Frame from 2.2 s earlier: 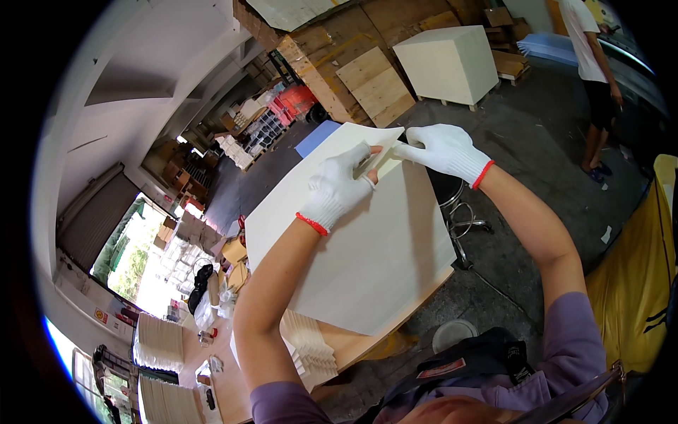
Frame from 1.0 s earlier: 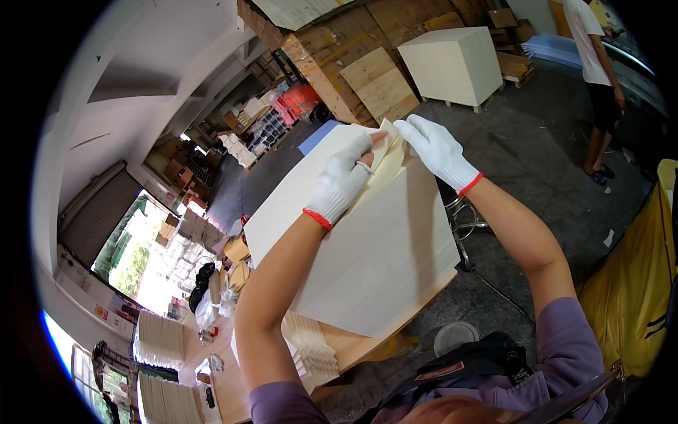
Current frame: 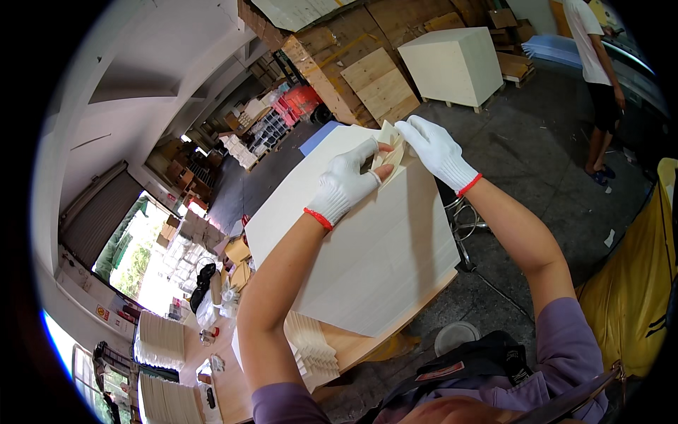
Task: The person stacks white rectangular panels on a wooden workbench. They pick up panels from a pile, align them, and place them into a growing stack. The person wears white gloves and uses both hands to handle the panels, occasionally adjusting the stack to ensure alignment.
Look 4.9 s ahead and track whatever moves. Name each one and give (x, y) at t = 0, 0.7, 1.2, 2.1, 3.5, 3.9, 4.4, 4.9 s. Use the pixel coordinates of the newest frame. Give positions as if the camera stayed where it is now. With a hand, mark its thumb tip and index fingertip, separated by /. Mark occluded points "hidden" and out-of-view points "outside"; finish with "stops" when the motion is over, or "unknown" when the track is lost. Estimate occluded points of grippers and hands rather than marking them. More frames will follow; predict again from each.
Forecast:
right hand: (400, 121)/(414, 139) (400, 123)/(413, 139) (403, 121)/(415, 138) (396, 138)/(409, 138) (402, 123)/(413, 139) stops

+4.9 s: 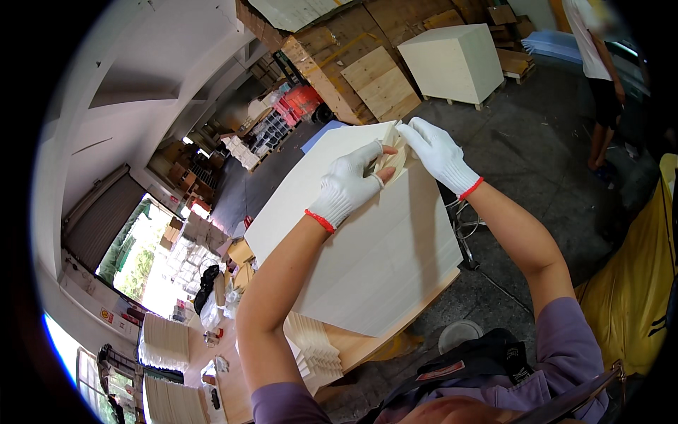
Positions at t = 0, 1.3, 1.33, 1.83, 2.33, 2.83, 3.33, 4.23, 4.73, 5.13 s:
fanned batch of white sheets: (315, 183) (314, 183) (314, 183) (314, 182) (312, 183) (314, 182) (314, 181) (307, 189) (304, 206) (329, 245)
left hand: (391, 170)/(389, 152) (381, 169)/(381, 149) (379, 170)/(380, 149) (387, 168)/(385, 146) (389, 171)/(388, 154) (389, 170)/(391, 154) (385, 166)/(389, 153) (381, 171)/(377, 127) (363, 314)/(375, 290) (276, 305)/(316, 286)
right hand: (401, 124)/(413, 141) (394, 136)/(398, 136) (394, 133)/(399, 138) (403, 126)/(402, 131) (402, 127)/(407, 139) (402, 127)/(412, 143) (402, 128)/(414, 144) (397, 118)/(389, 126) (361, 163)/(356, 164) (448, 155)/(439, 155)

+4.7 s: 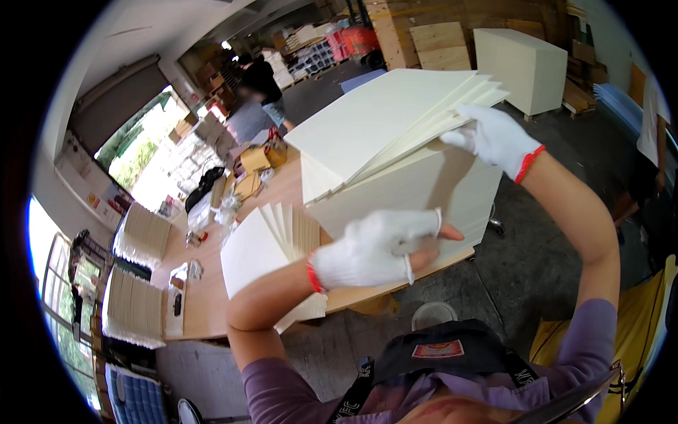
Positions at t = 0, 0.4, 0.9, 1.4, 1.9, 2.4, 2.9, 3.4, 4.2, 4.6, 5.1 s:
fanned batch of white sheets: (381, 122) (415, 166) (314, 213) (216, 253) (235, 264) (246, 251) stops
batch of white sheets: hidden hidden hidden (398, 132) (398, 132) (398, 132) (398, 132) (398, 132) (384, 123) stops
left hand: (429, 251)/(446, 229) (314, 214)/(364, 208) (278, 280)/(276, 262) (242, 298)/(239, 293) (258, 296)/(256, 294) (281, 343)/(296, 341) (391, 166)/(397, 146) (456, 127)/(455, 118) (475, 131)/(473, 108) (470, 122)/(472, 98) (477, 129)/(475, 111)
right hand: (458, 107)/(447, 107) (541, 140)/(529, 137) (471, 136)/(451, 132) (271, 270)/(282, 273) (282, 266)/(288, 270) (378, 309)/(378, 315) (516, 161)/(507, 170) (492, 122)/(508, 128) (506, 90)/(497, 109) stops

